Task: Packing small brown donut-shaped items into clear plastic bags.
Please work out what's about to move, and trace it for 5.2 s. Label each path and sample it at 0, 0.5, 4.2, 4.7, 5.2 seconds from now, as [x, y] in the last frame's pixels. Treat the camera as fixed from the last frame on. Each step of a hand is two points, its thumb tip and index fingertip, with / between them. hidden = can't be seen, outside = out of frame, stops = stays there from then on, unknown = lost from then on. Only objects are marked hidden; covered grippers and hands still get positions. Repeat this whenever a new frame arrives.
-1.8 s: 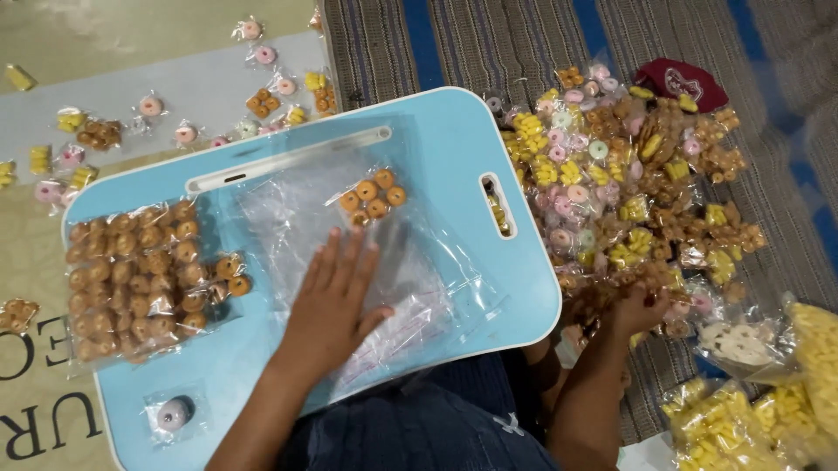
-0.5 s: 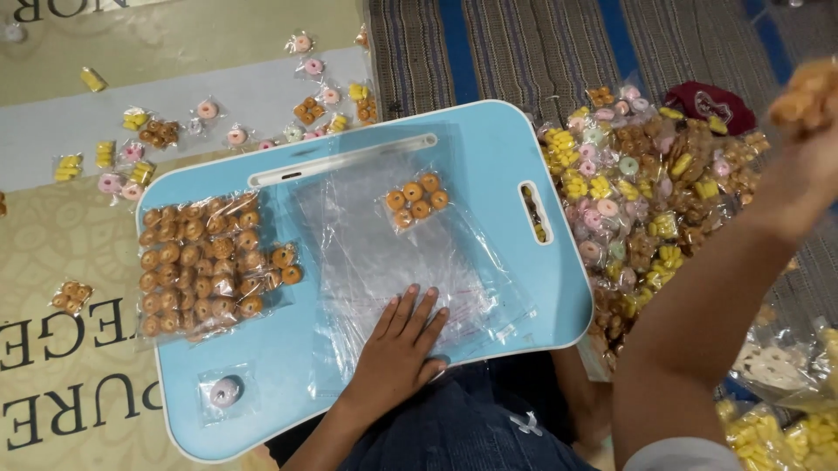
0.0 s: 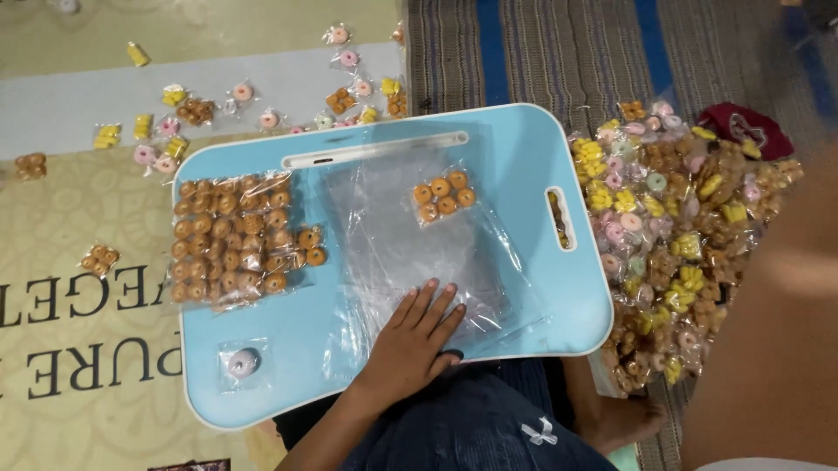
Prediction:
left hand: [461, 357]/[462, 303] [458, 359]/[463, 307] [463, 381]/[469, 330] stops

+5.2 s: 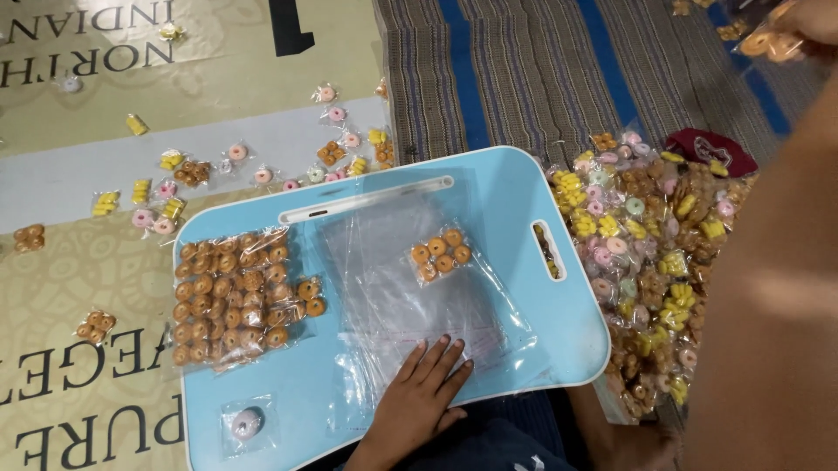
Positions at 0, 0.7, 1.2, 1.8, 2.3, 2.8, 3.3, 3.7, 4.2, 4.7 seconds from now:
small packet of brown donuts: hidden [523, 272] [516, 320] [472, 392] [478, 363] [455, 330] [446, 314] [411, 293] [399, 278] [411, 268]
clear plastic bag: [452, 314] [452, 314] [452, 314] [433, 307] [427, 306] [438, 310] [438, 310] [435, 313] [433, 323] [440, 322]
left hand: [467, 413]/[469, 360] [465, 410]/[468, 370] [450, 397]/[444, 377] [446, 378]/[449, 359] [447, 380]/[449, 362] [475, 392]/[475, 368] [476, 395]/[475, 368] [479, 398]/[480, 374] [439, 362]/[408, 299] [412, 312]/[383, 271]

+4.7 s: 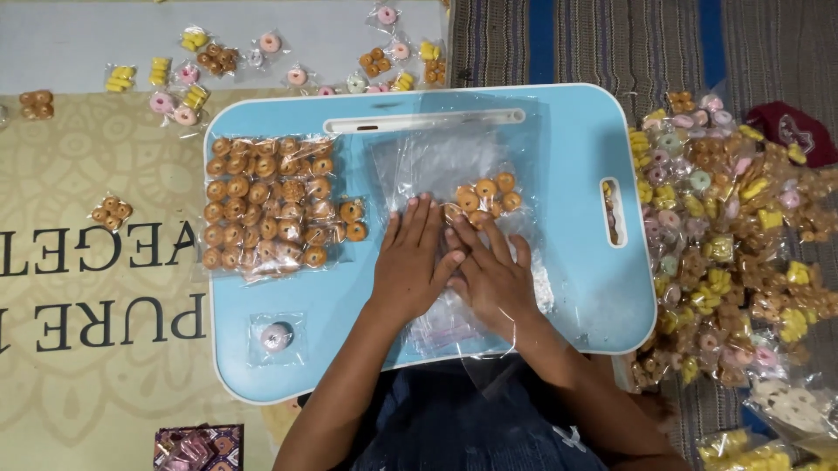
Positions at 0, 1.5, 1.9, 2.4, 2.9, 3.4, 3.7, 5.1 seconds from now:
clear plastic bag: [479, 271] [488, 267] [490, 268] [492, 265] [498, 266] [493, 267] [496, 268] [504, 262]
left hand: [463, 254]/[434, 207] [465, 263]/[437, 209] [467, 270]/[438, 211] [474, 282]/[442, 222] stops
right hand: [451, 283]/[449, 233] [458, 276]/[456, 238] [462, 285]/[457, 242] [492, 335]/[496, 291] [500, 340]/[499, 297] [505, 345]/[507, 299] [528, 351]/[524, 324] [631, 295]/[636, 290]

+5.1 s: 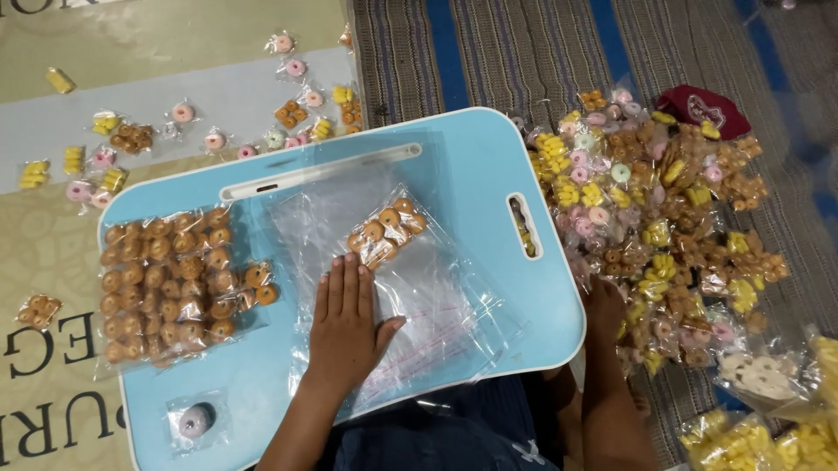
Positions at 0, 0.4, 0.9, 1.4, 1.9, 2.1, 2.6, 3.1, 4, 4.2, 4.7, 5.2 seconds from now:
wrapped pink donuts: hidden hidden hidden hidden hidden hidden hidden hidden [668, 264] [679, 259] [742, 257] [709, 238]
left hand: [404, 319]/[361, 267] [405, 318]/[361, 267] [406, 319]/[363, 267] [410, 318]/[367, 264] [409, 317]/[366, 264] [408, 318]/[366, 266] [402, 323]/[360, 272] [405, 322]/[361, 271] [401, 317]/[371, 258] [401, 317]/[372, 257] [405, 313]/[373, 254] [398, 313]/[366, 254]
right hand: [585, 287]/[591, 280] [590, 280]/[591, 287] [573, 297]/[585, 281] [590, 283]/[590, 282] [596, 292]/[599, 282] [594, 289]/[595, 280] [567, 266]/[552, 253] [566, 257]/[570, 241] [673, 282]/[687, 272] [686, 280]/[700, 270] [750, 278]/[782, 263] [717, 257]/[736, 243]

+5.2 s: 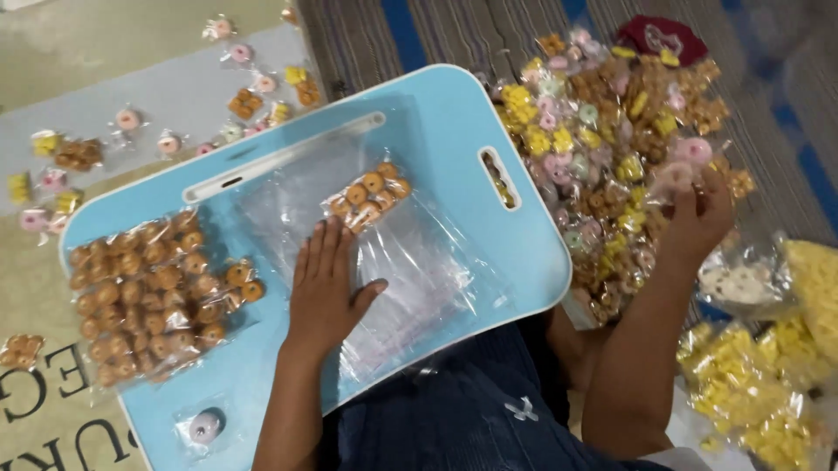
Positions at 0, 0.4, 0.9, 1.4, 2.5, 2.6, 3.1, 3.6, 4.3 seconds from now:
wrapped pink donuts: [682, 165] [645, 193] [604, 210] hidden hidden hidden hidden hidden hidden
small packet of brown donuts: hidden hidden hidden hidden [432, 211] [341, 251] [296, 313] [333, 307] [368, 293]
left hand: [386, 282]/[345, 228] [386, 287]/[339, 234] [380, 281]/[341, 226] [390, 285]/[353, 236] [369, 295]/[342, 251] [341, 306]/[305, 252] [280, 316]/[288, 321] [326, 319]/[317, 289] [378, 318]/[367, 295]
right hand: [691, 183]/[708, 166] [663, 202]/[690, 183] [604, 222]/[605, 207] [600, 220]/[599, 220] [416, 224]/[436, 164] [338, 277]/[353, 199] [308, 322]/[308, 265] [338, 315]/[341, 292] [377, 297]/[376, 284]

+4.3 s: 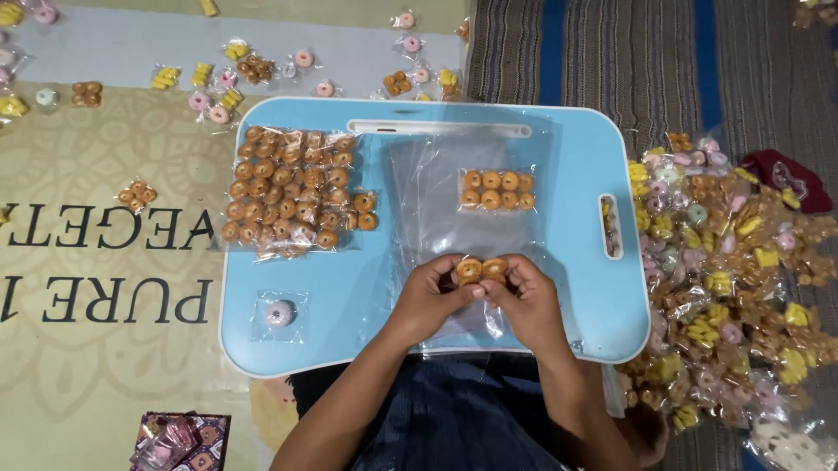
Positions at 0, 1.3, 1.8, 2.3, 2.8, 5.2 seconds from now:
small packet of brown donuts: [481, 272] [565, 254] hidden hidden hidden hidden
left hand: [486, 293]/[481, 272] [492, 310]/[481, 255] [493, 313]/[495, 276] [494, 318]/[497, 286] [506, 340]/[502, 290] [458, 348]/[461, 316]
right hand: [483, 279]/[485, 270] [574, 269]/[573, 242] outside [693, 108]/[723, 73] [665, 306]/[663, 317] [658, 209]/[653, 190]

